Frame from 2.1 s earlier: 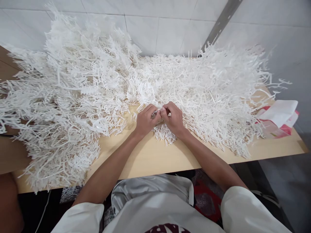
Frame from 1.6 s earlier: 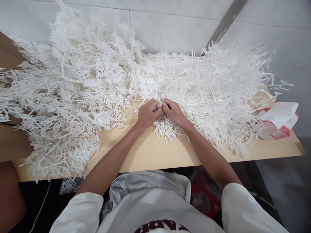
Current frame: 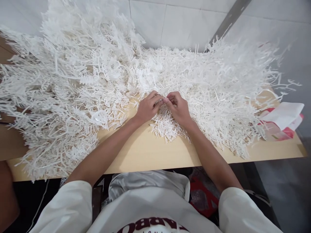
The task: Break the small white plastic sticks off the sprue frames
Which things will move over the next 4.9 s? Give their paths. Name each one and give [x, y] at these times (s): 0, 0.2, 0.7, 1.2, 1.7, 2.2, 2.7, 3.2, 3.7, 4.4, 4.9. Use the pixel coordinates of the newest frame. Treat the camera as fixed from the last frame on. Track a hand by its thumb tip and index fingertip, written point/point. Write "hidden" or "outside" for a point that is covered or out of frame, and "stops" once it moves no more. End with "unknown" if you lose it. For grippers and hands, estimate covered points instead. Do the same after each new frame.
white plastic branched sprue frame: [163, 100] [164, 101] [164, 103] [165, 103] [165, 100] [165, 102] [165, 100] [165, 100] [165, 103] [166, 102] [170, 103]
left hand: [165, 101]/[164, 102] [165, 101]/[163, 103] [163, 104]/[164, 105] [161, 100]/[157, 104] [166, 101]/[166, 101] [165, 102]/[161, 106] [167, 101]/[163, 103] [170, 101]/[163, 103] [162, 104]/[159, 105] [165, 103]/[162, 106] [170, 106]/[163, 112]
right hand: [164, 100]/[166, 99] [164, 100]/[168, 104] [166, 101]/[171, 110] [170, 102]/[174, 110] [169, 100]/[168, 94] [168, 101]/[169, 105] [174, 97]/[172, 93] [169, 100]/[169, 101] [168, 105]/[169, 109] [167, 103]/[166, 100] [173, 100]/[171, 104]

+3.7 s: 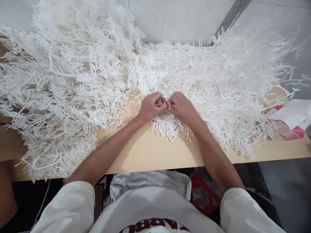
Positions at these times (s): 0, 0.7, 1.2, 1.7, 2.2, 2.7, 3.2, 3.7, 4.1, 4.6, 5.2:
white plastic branched sprue frame: [166, 101] [167, 100] [171, 102] [170, 104] [169, 101] [168, 103] [168, 95] [167, 96] [168, 98] [168, 95] [166, 96]
left hand: [163, 103]/[160, 103] [166, 101]/[163, 104] [171, 104]/[164, 110] [168, 99]/[158, 107] [168, 100]/[161, 107] [167, 103]/[163, 108] [162, 93]/[163, 94] [162, 96]/[161, 95] [168, 100]/[166, 102] [165, 98]/[163, 98] [160, 97]/[160, 98]
right hand: [169, 103]/[171, 108] [168, 102]/[168, 98] [175, 98]/[172, 102] [196, 87]/[188, 85] [172, 95]/[173, 91] [171, 101]/[168, 102] [179, 91]/[178, 83] [171, 96]/[169, 98] [170, 98]/[172, 88] [175, 94]/[172, 91] [183, 93]/[177, 89]

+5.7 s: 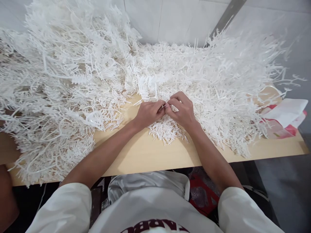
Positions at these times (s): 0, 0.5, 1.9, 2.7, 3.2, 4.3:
left hand: [165, 106]/[162, 108] [162, 102]/[162, 103] [163, 102]/[162, 104] [163, 100]/[161, 103] [165, 104]/[162, 104] [165, 103]/[161, 103]
right hand: [167, 102]/[167, 106] [171, 99]/[166, 96] [164, 104]/[163, 106] [165, 104]/[164, 105] [169, 104]/[170, 109] [164, 106]/[165, 108]

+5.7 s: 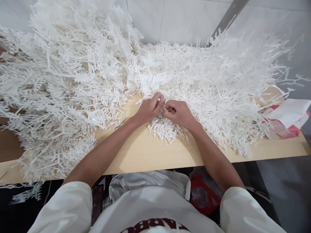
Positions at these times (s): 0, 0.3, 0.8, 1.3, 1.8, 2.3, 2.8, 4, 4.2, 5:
white plastic branched sprue frame: [163, 106] [157, 110] [160, 103] [159, 103] [159, 100] [162, 94] [167, 97] [165, 99] [166, 100] [165, 104]
left hand: [166, 100]/[162, 102] [159, 91]/[156, 96] [161, 94]/[159, 99] [157, 89]/[157, 93] [156, 89]/[154, 99] [152, 88]/[154, 88] [161, 96]/[164, 93] [164, 101]/[162, 101] [163, 101]/[162, 102] [165, 101]/[161, 104]
right hand: [166, 109]/[173, 113] [160, 121]/[167, 127] [161, 109]/[162, 109] [162, 107]/[170, 115] [164, 100]/[163, 95] [187, 89]/[188, 82] [173, 96]/[174, 88] [169, 98]/[168, 97] [168, 99]/[170, 100] [168, 102]/[171, 109]

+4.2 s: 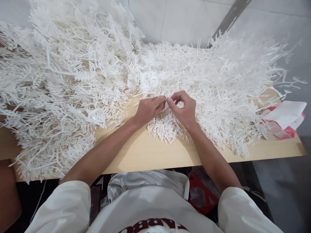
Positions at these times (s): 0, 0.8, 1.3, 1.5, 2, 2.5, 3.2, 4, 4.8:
white plastic branched sprue frame: [166, 100] [166, 104] [158, 104] [163, 99] [166, 103] [161, 101] [165, 96] [152, 105] [164, 98]
left hand: [163, 101]/[163, 102] [166, 101]/[161, 104] [161, 93]/[157, 101] [165, 96]/[162, 101] [165, 103]/[161, 106] [164, 96]/[160, 102] [163, 97]/[163, 95] [156, 91]/[158, 93] [165, 100]/[164, 99]
right hand: [168, 99]/[170, 100] [169, 102]/[171, 109] [159, 119]/[158, 123] [170, 100]/[168, 95] [170, 103]/[173, 111] [165, 113]/[162, 114] [169, 98]/[167, 93] [160, 118]/[164, 125] [167, 101]/[166, 100]

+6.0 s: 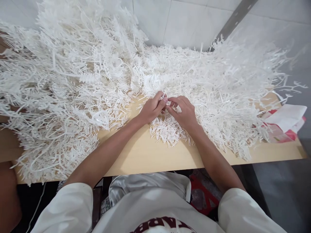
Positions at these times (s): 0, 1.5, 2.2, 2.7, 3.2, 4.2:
white plastic branched sprue frame: [166, 101] [167, 106] [156, 110] [165, 104] [166, 104] [174, 99]
left hand: [167, 98]/[164, 103] [169, 101]/[166, 104] [162, 91]/[159, 98] [167, 99]/[164, 103] [162, 92]/[163, 98] [162, 97]/[165, 94]
right hand: [167, 106]/[167, 103] [168, 109]/[173, 113] [161, 124]/[167, 131] [166, 107]/[171, 113] [170, 110]/[178, 120] [201, 85]/[197, 91]

